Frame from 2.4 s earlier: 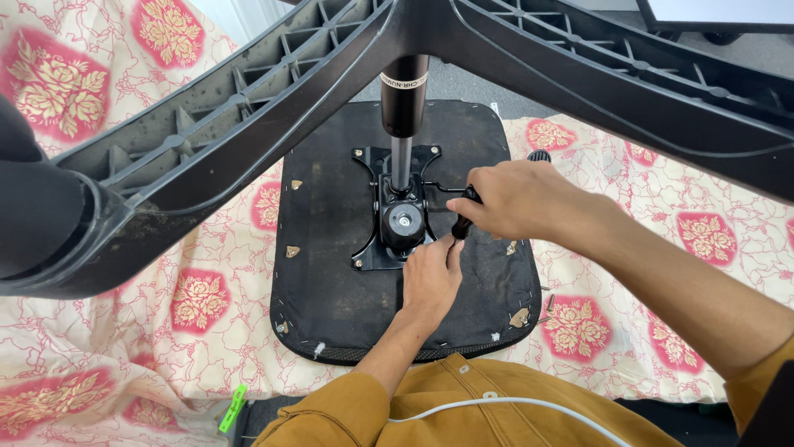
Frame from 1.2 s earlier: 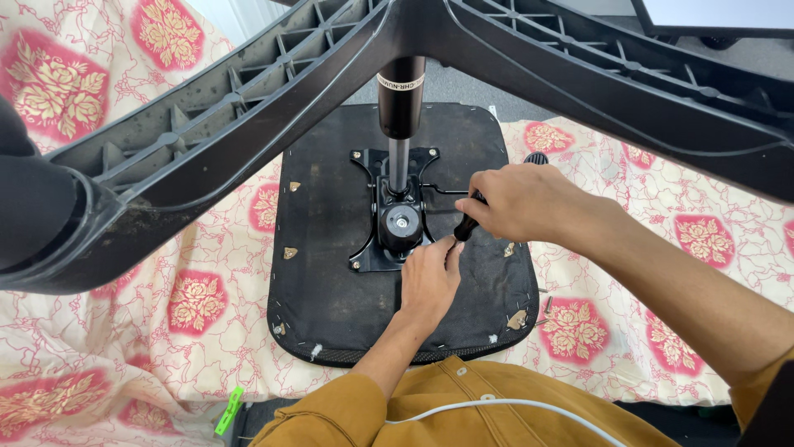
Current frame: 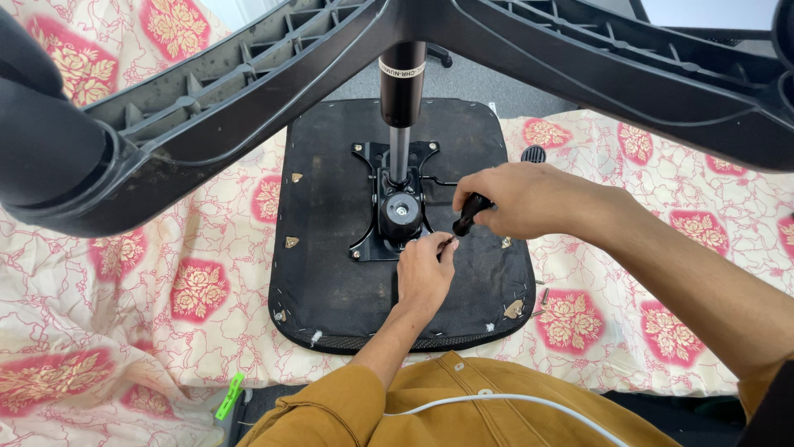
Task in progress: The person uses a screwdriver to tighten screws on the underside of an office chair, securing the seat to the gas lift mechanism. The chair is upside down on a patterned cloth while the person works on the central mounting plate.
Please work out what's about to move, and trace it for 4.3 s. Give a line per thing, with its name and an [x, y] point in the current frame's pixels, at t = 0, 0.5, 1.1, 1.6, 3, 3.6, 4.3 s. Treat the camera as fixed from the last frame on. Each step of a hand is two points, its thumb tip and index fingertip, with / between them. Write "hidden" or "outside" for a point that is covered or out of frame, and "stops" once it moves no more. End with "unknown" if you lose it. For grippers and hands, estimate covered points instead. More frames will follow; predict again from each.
left hand: [455, 243]/[451, 240] [459, 241]/[453, 228] [463, 234]/[461, 232] [464, 229]/[459, 229] [460, 231]/[460, 227] stops
right hand: [486, 222]/[470, 211] [461, 188]/[476, 194] [482, 208]/[475, 198] [470, 201]/[475, 190] [468, 192]/[498, 198] [465, 195]/[491, 195] [472, 212]/[471, 193]

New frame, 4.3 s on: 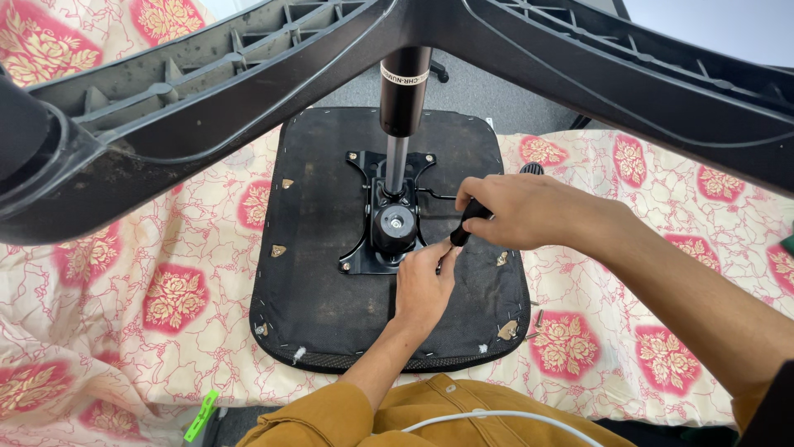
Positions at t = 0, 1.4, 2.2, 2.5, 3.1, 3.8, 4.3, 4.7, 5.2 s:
right hand: [469, 226]/[468, 206] [463, 208]/[481, 210] [464, 205]/[485, 219] [484, 213]/[482, 206] [479, 225]/[474, 216] [470, 222]/[461, 213] [477, 220]/[470, 205] [460, 210]/[470, 210] [472, 215]/[467, 214]

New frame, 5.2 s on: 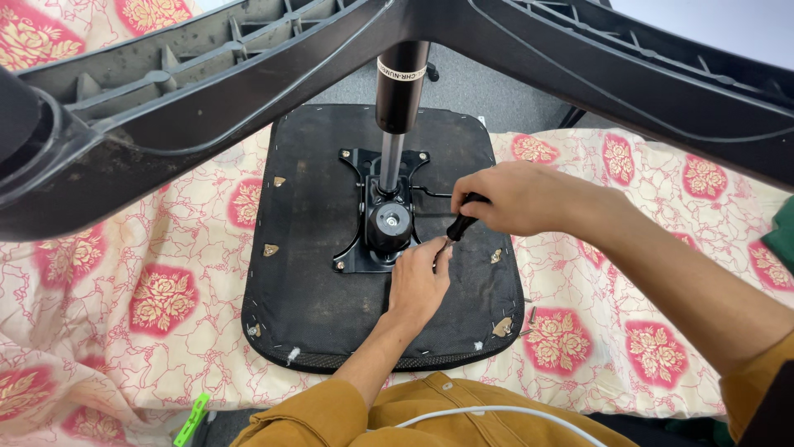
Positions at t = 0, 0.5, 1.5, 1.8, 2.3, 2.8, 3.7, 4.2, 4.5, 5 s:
black-handled screwdriver: [458, 227] [455, 228] [455, 231] [457, 230] [457, 234] [470, 240] [446, 233] [453, 235] [444, 234] [446, 235]
left hand: [447, 249]/[448, 243] [444, 251]/[446, 242] [448, 246]/[446, 242] [446, 246]/[447, 240] [446, 253]/[444, 243] [441, 259]/[447, 241] [433, 265]/[428, 254] stops
right hand: [466, 210]/[461, 210] [475, 222]/[469, 206] [464, 219]/[480, 215] [460, 206]/[484, 217] [475, 230]/[464, 223] [481, 213]/[492, 230] [449, 213]/[462, 212] [449, 216]/[477, 216] [461, 231]/[450, 221] [444, 217]/[462, 215]

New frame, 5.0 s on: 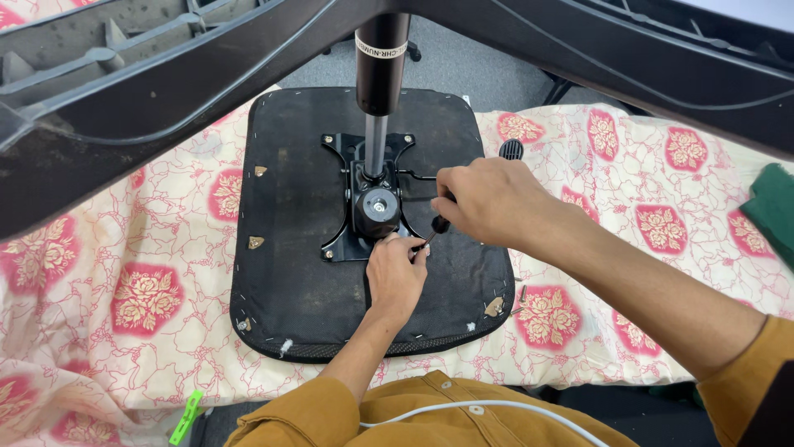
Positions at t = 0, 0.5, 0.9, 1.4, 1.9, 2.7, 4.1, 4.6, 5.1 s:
right hand: [438, 205]/[456, 202] [439, 216]/[447, 192] [448, 215]/[441, 208] [423, 206]/[437, 200] [451, 205]/[440, 197] [445, 213]/[442, 214] [443, 213]/[453, 189] [437, 204]/[451, 202] [434, 201]/[462, 201]

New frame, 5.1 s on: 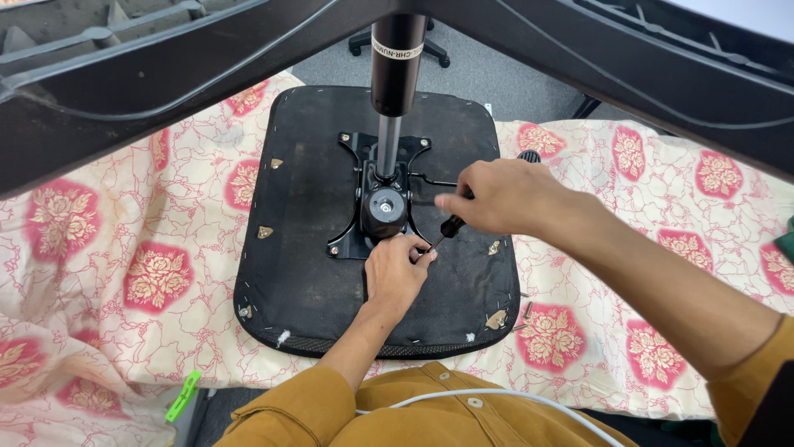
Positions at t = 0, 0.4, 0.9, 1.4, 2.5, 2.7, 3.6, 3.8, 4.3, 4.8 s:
right hand: [440, 203]/[469, 206] [459, 214]/[466, 216] [471, 223]/[445, 206] [471, 214]/[455, 205] [464, 228]/[450, 210] [444, 227]/[460, 214] [462, 228]/[448, 216] [459, 226]/[448, 216] [440, 204]/[470, 213] [468, 233]/[468, 200]

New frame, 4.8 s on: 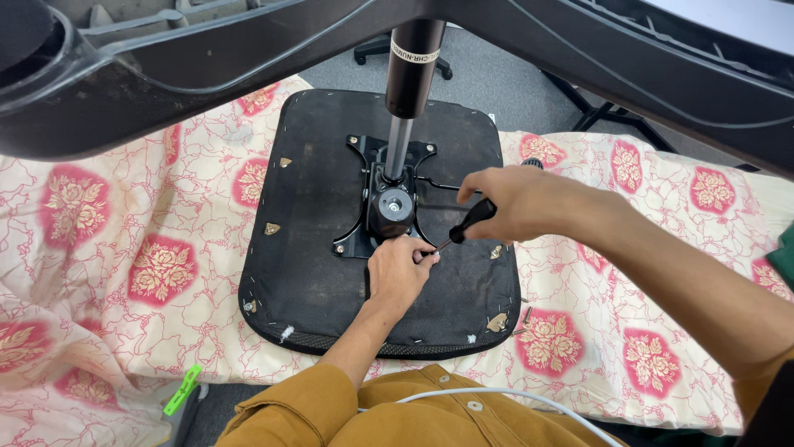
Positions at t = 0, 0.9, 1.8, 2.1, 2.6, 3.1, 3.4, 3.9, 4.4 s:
right hand: [474, 236]/[475, 204] [453, 213]/[469, 209] [464, 222]/[476, 212] [464, 223]/[476, 213] [468, 229]/[481, 219] [464, 228]/[478, 216] [463, 225]/[478, 216] [444, 199]/[494, 215] [481, 219]/[462, 204]

